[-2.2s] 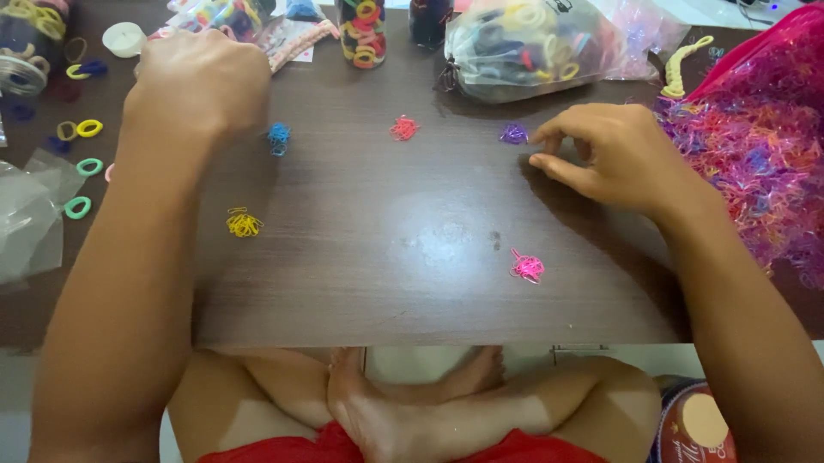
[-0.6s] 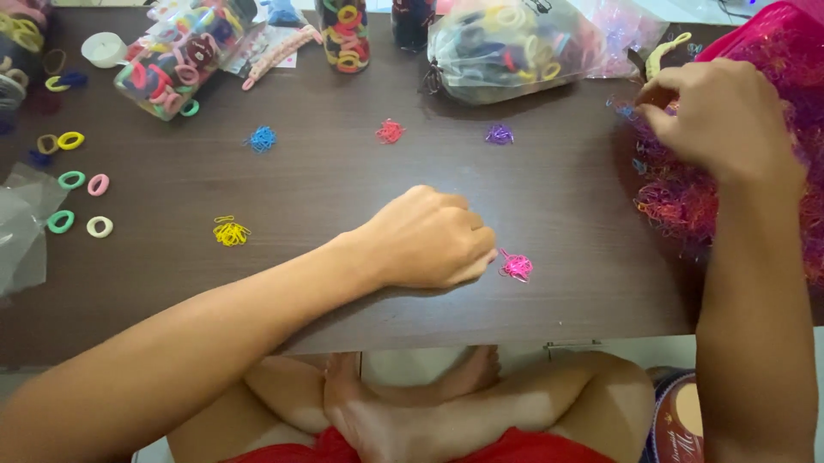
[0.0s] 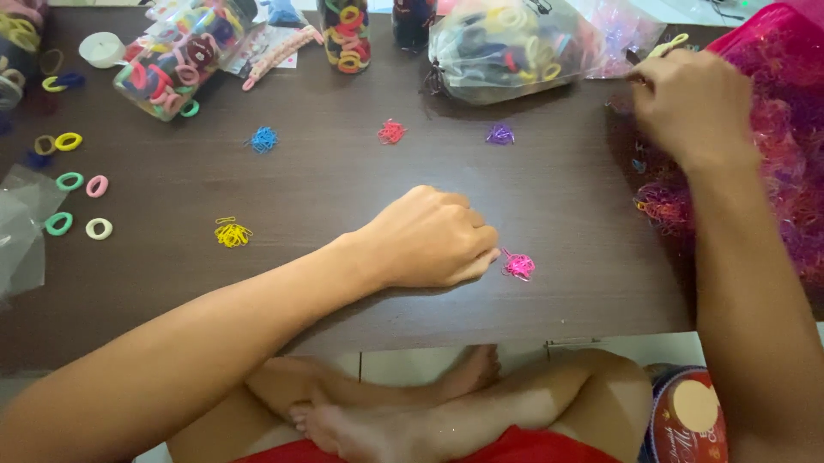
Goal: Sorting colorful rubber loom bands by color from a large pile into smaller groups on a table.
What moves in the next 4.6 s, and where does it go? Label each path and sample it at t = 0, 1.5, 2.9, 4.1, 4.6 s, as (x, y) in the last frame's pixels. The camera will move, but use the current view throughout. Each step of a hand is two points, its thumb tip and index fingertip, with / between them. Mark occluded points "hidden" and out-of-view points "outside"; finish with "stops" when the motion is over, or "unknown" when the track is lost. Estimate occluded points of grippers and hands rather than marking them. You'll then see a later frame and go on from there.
red loom band: hidden (487, 154) (385, 128) hidden hidden
left hand: (487, 248)/(460, 246) (475, 155)/(475, 143) (377, 125)/(369, 119) (403, 125)/(438, 92) (428, 152)/(453, 110)
right hand: (640, 75)/(644, 73) (504, 148)/(503, 152) (521, 124)/(524, 122) (641, 129)/(628, 117) (611, 125)/(607, 107)

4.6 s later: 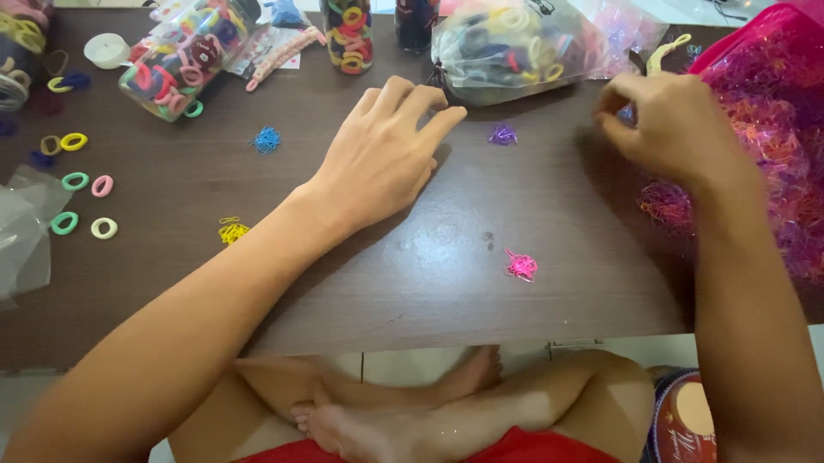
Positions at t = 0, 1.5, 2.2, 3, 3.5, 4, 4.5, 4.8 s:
left hand: (430, 150)/(455, 109) (428, 148)/(451, 113) (425, 150)/(452, 112) (425, 152)/(451, 115) (505, 235)/(491, 239) (492, 434)/(490, 426) (503, 399)/(489, 398) (504, 395)/(488, 395)
right hand: (613, 124)/(608, 106) (616, 135)/(612, 118) (619, 127)/(615, 109) (533, 120)/(525, 107) (629, 84)/(628, 63) (667, 97)/(659, 82) (650, 107)/(654, 98) (648, 115)/(654, 105)

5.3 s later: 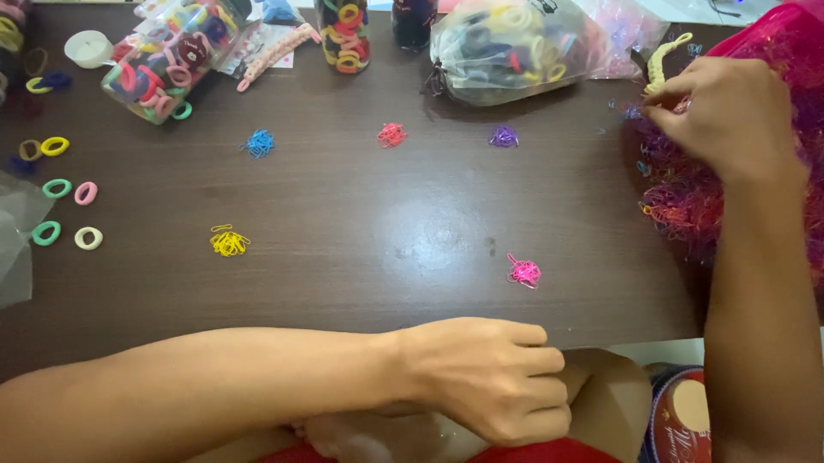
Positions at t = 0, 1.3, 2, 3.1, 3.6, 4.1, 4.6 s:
yellow loom band: hidden (318, 134) (224, 231) hidden (204, 260) stops
left hand: (552, 396)/(533, 402) (306, 139)/(301, 126) (206, 236)/(210, 221) (230, 247)/(227, 215) (483, 240)/(457, 224) (485, 229)/(464, 228) (487, 229)/(466, 228)
right hand: (657, 106)/(657, 90) (511, 170)/(508, 148) (513, 167)/(514, 149) (672, 108)/(656, 91) (669, 105)/(653, 86) (646, 90)/(655, 82) (657, 75)/(666, 69)

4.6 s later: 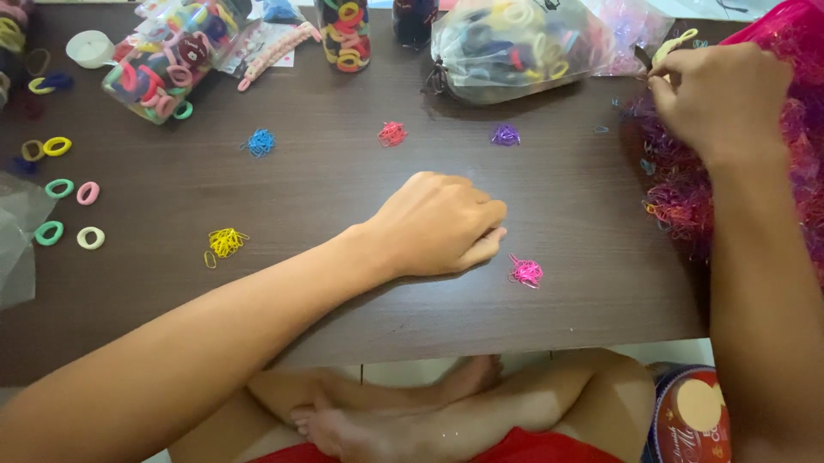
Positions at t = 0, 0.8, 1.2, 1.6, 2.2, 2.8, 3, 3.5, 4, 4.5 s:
blue loom band: (601, 129) hidden hidden hidden (601, 128) (503, 176) (496, 178) (367, 154) (259, 133) hidden
left hand: (494, 228)/(473, 227) (495, 234)/(475, 229) (524, 298)/(563, 259) (521, 288)/(536, 283) (516, 234)/(522, 211) (494, 179)/(490, 155) (489, 182)/(489, 171) (385, 133)/(382, 133) (230, 131)/(233, 118) (397, 105)/(373, 95)
right hand: (667, 70)/(676, 65) (543, 250)/(522, 253) (572, 202)/(552, 197) (641, 96)/(632, 79) (609, 136)/(610, 113) (518, 181)/(516, 165) (512, 182)/(514, 168) (517, 168)/(518, 160) (521, 172)/(523, 158) (639, 89)/(639, 75)

